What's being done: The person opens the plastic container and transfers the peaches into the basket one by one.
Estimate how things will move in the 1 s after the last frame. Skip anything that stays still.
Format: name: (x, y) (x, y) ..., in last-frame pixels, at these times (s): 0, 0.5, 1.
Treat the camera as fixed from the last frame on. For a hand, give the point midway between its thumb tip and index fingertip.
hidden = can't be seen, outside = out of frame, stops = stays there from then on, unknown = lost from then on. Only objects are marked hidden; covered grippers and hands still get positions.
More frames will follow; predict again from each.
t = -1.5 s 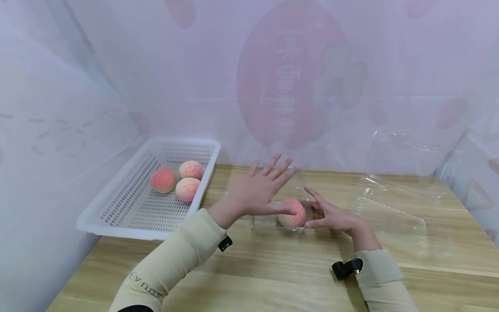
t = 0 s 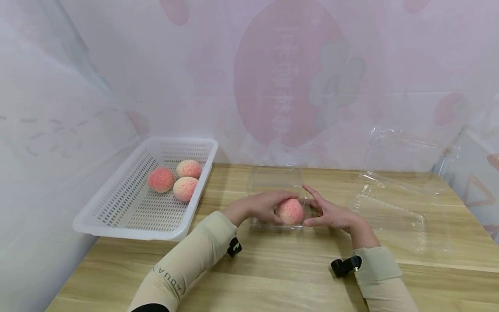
pink and cream peach: (290, 212) (286, 210) (283, 204)

